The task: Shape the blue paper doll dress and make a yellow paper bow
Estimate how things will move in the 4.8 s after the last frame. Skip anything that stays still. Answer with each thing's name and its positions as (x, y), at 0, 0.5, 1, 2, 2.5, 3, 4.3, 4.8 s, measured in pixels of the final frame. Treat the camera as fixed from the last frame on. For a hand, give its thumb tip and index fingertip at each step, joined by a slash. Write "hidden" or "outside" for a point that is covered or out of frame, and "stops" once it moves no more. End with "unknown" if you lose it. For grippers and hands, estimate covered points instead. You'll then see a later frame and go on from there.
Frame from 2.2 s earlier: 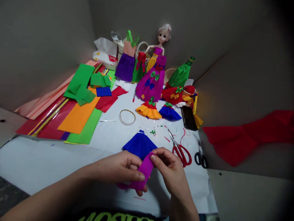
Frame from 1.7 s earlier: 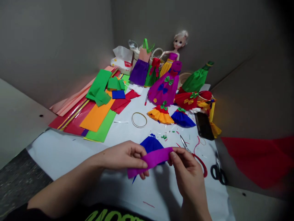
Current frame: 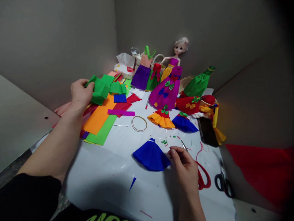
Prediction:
large folded green paper: (98, 89) (106, 82) (102, 89) stops
red paper dress with green bow: (126, 104) (126, 104) (132, 99) (117, 83) (125, 95) (120, 98) (121, 101) (121, 101)
yellow paper dress with blue bow: (215, 114) (215, 114) (215, 114) (215, 114) (215, 114) (215, 114) (217, 111) (228, 109)
left hand: (92, 84)/(92, 84) (113, 90)/(110, 83) (132, 101)/(130, 101) (112, 75)/(119, 72) (121, 86)/(128, 85) (133, 93)/(129, 90) (130, 100)/(130, 100) (129, 101)/(130, 101)
right hand: (172, 150)/(171, 149) (171, 149)/(170, 149) (170, 149)/(168, 149) (169, 150)/(167, 149) (168, 150)/(167, 149) (169, 149)/(166, 149) (208, 122)/(209, 119) (220, 121)/(227, 118)

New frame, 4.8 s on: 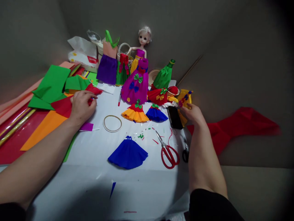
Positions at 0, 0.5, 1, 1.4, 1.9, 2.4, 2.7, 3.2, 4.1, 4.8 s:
yellow paper sheet: (183, 120) (180, 114) (182, 117) (183, 125) (130, 135) (129, 145) (131, 146) (127, 162) (134, 166) (134, 164)
yellow paper dress with blue bow: (185, 99) (177, 110) stops
left hand: (96, 100)/(97, 99) (96, 100)/(97, 99) (95, 99)/(96, 98) (93, 91)/(93, 88) (137, 133)/(137, 133) (136, 142)/(133, 133) (136, 142)/(132, 136) (130, 150)/(131, 148) (132, 160)/(131, 167) (123, 147)/(127, 152)
right hand: (182, 108)/(187, 104) (179, 120)/(181, 122) (186, 121)/(187, 123) (184, 126)/(185, 123) (131, 148)/(131, 143) (133, 144)/(137, 145) (138, 141)/(139, 144) (136, 147)/(135, 148) (147, 140)/(145, 143) (152, 140)/(151, 141)

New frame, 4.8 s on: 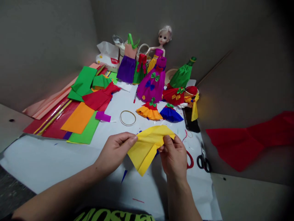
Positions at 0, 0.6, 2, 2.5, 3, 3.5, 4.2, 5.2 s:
yellow paper sheet: (149, 146) (142, 158) (140, 152) (141, 155) (143, 151) (141, 147) (137, 144) (138, 134)
left hand: (138, 136)/(141, 142) (146, 146)/(141, 145) (132, 129)/(127, 130) (139, 138)/(135, 139) (138, 136)/(131, 136) (130, 129)/(125, 130) (119, 126)/(114, 127) (114, 123)/(111, 125)
right hand: (166, 134)/(165, 137) (154, 147)/(154, 148) (157, 140)/(158, 144) (153, 140)/(157, 140) (160, 141)/(164, 144) (162, 141)/(152, 136) (155, 145)/(152, 145) (166, 138)/(166, 133)

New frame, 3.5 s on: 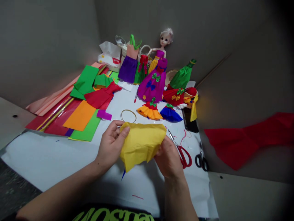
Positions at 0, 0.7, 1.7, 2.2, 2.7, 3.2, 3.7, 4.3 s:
yellow paper sheet: (142, 144) (138, 141) (139, 131) (143, 130) (147, 123) (149, 124) (148, 122) (147, 122)
left hand: (131, 127)/(126, 128) (121, 124)/(116, 124) (116, 121)/(113, 122) (120, 121)/(116, 123) (125, 127)/(120, 123) (142, 128)/(140, 128) (138, 125)/(133, 129) (134, 124)/(131, 126)
right hand: (162, 138)/(153, 133) (155, 142)/(152, 143) (166, 136)/(165, 131) (177, 137)/(166, 131) (159, 137)/(159, 133) (166, 131)/(164, 130) (162, 130)/(162, 132) (163, 130)/(163, 131)

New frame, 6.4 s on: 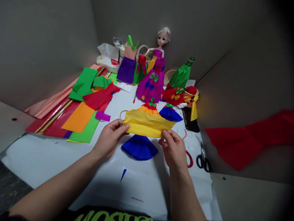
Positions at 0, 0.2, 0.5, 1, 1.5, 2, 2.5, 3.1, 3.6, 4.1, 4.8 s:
yellow paper sheet: (147, 123) (146, 125) (144, 127) (145, 128) (145, 130) (127, 110) (120, 109) (109, 102) (139, 132) (142, 137) (141, 139)
large blue pleated paper skirt: (140, 147) (140, 147) (140, 147) (140, 147) (140, 147) (140, 147) (138, 146) (128, 123) (127, 118) stops
left hand: (132, 125)/(128, 127) (133, 126)/(130, 125) (134, 126)/(134, 123) (138, 131)/(135, 125) (137, 133)/(133, 124) (119, 119)/(117, 111) (113, 119)/(113, 110) (104, 113)/(101, 102) (130, 136)/(129, 127) (129, 139)/(130, 127) (129, 138)/(132, 136)

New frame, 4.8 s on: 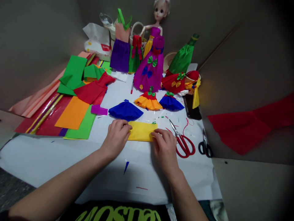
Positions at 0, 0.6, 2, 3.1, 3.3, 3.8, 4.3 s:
yellow paper sheet: (142, 131) (141, 132) (141, 133) (140, 134) (140, 134) (139, 134) (152, 133)
left hand: (129, 131)/(132, 129) (135, 144)/(140, 139) (135, 166)/(138, 142) (120, 152)/(123, 144) (120, 151)/(123, 145) (131, 160)/(136, 149) (150, 161)/(152, 145)
right hand: (155, 139)/(150, 134) (144, 149)/(143, 142) (142, 153)/(140, 144) (159, 152)/(156, 146) (162, 152)/(159, 146) (146, 157)/(143, 147) (157, 153)/(155, 145)

